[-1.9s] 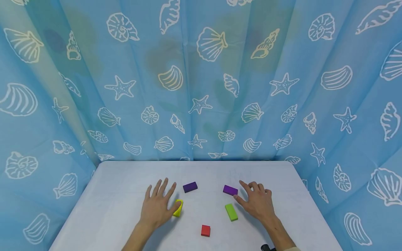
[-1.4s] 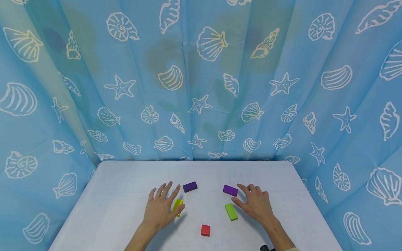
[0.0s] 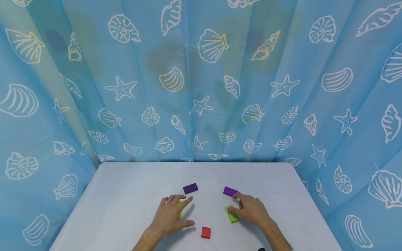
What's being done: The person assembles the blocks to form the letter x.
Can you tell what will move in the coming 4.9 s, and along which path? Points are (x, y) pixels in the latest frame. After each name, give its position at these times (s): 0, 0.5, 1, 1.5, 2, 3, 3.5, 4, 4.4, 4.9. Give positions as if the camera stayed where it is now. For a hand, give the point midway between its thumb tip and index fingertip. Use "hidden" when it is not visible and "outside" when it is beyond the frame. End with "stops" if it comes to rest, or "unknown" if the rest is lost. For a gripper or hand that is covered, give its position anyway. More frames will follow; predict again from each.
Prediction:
red cube block: (206, 232) (206, 232) (206, 232) (206, 232) (206, 232) (205, 228) (204, 224) (204, 220) stops
lime green rectangular block: (232, 215) (232, 215) (232, 215) (232, 215) (231, 212) (231, 211) (229, 211) (227, 212) (223, 216) (218, 220)
left hand: (197, 206) (201, 211) (205, 219) (207, 224) (207, 228) (206, 224) (205, 219) (206, 215) stops
right hand: (232, 202) (232, 203) (231, 204) (232, 206) (230, 207) (230, 207) (228, 208) (226, 209) (222, 212) (218, 216)

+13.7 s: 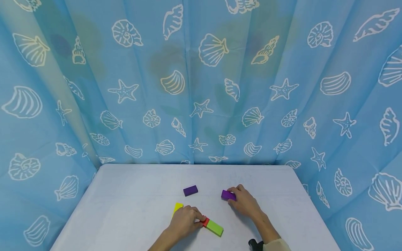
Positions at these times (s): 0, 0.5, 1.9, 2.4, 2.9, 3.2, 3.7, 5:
bright purple rectangular block: (229, 196) (227, 197) (222, 200) (220, 203) (219, 205) (217, 207) (215, 208) (214, 211)
right hand: (230, 193) (228, 194) (223, 198) (222, 200) (220, 202) (219, 203) (218, 204) (216, 206)

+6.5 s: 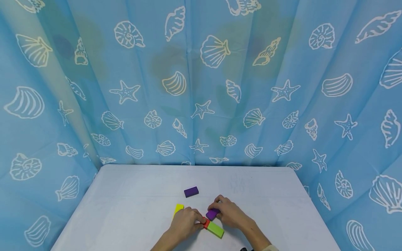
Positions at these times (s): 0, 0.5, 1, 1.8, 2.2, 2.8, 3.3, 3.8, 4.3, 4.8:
right hand: (215, 209) (214, 209) (213, 209) (211, 209) (212, 208) (212, 209) (210, 217) stops

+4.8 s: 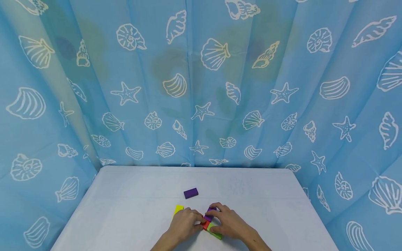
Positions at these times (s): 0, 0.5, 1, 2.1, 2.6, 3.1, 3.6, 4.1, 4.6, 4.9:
left hand: (207, 220) (203, 209) (198, 203) (196, 198) (196, 197) (196, 197) (197, 198) (197, 198) (197, 196) (196, 195)

